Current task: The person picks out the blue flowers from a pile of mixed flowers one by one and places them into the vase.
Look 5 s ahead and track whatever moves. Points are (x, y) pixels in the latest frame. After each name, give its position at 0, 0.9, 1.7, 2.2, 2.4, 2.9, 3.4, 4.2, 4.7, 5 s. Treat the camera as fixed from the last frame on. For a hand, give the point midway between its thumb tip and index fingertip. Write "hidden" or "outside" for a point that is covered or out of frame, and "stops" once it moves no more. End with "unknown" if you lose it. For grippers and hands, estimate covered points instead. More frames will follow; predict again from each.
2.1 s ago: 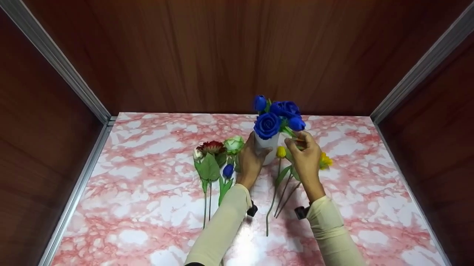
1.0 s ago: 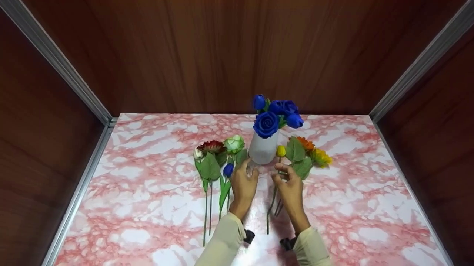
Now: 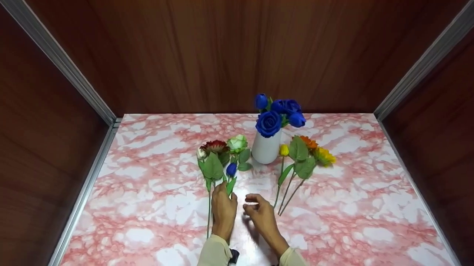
blue tulip with green stem: (230, 184) (230, 183) (261, 181) (272, 181) (278, 181) (309, 166) (357, 152) (374, 147) (366, 140) (360, 138)
left hand: (234, 185) (232, 186) (261, 184) (271, 184) (272, 183) (265, 174) (262, 155) (265, 137) (269, 133) (271, 131)
right hand: (248, 199) (242, 208) (266, 181) (276, 179) (284, 176) (324, 163) (374, 155) (395, 154) (384, 146) (377, 144)

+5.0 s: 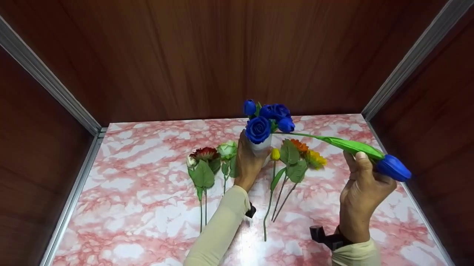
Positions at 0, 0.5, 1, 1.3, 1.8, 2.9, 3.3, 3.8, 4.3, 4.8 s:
blue tulip with green stem: (350, 146) (344, 140) (336, 136) (329, 134) (319, 133) (305, 134) (303, 134) (300, 134) (299, 133) (293, 133)
right hand: (366, 147) (358, 141) (349, 136) (339, 133) (328, 132) (312, 133) (309, 133) (305, 134) (300, 134) (297, 138)

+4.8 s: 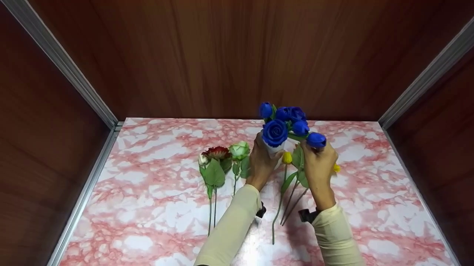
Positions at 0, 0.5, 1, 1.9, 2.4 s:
blue tulip with green stem: (309, 138) (307, 136) (304, 134) stops
right hand: (312, 143) (308, 139) (304, 138) (297, 135) (298, 137)

